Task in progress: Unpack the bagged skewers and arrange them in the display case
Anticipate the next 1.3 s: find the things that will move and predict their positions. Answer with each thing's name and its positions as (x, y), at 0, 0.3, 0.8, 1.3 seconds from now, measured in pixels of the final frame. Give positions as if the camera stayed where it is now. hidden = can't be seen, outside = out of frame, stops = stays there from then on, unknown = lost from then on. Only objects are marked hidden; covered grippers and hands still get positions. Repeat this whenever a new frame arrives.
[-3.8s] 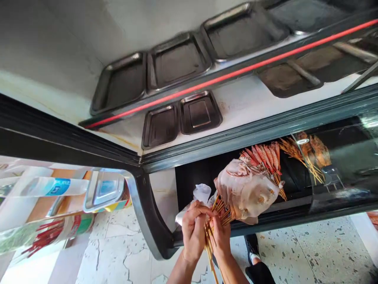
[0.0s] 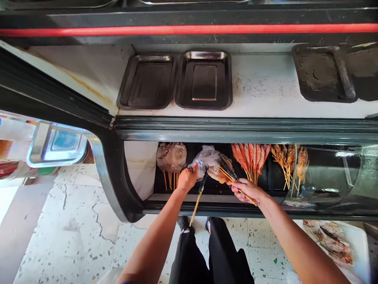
clear plastic bag: (205, 160) (203, 160) (201, 164) (200, 167)

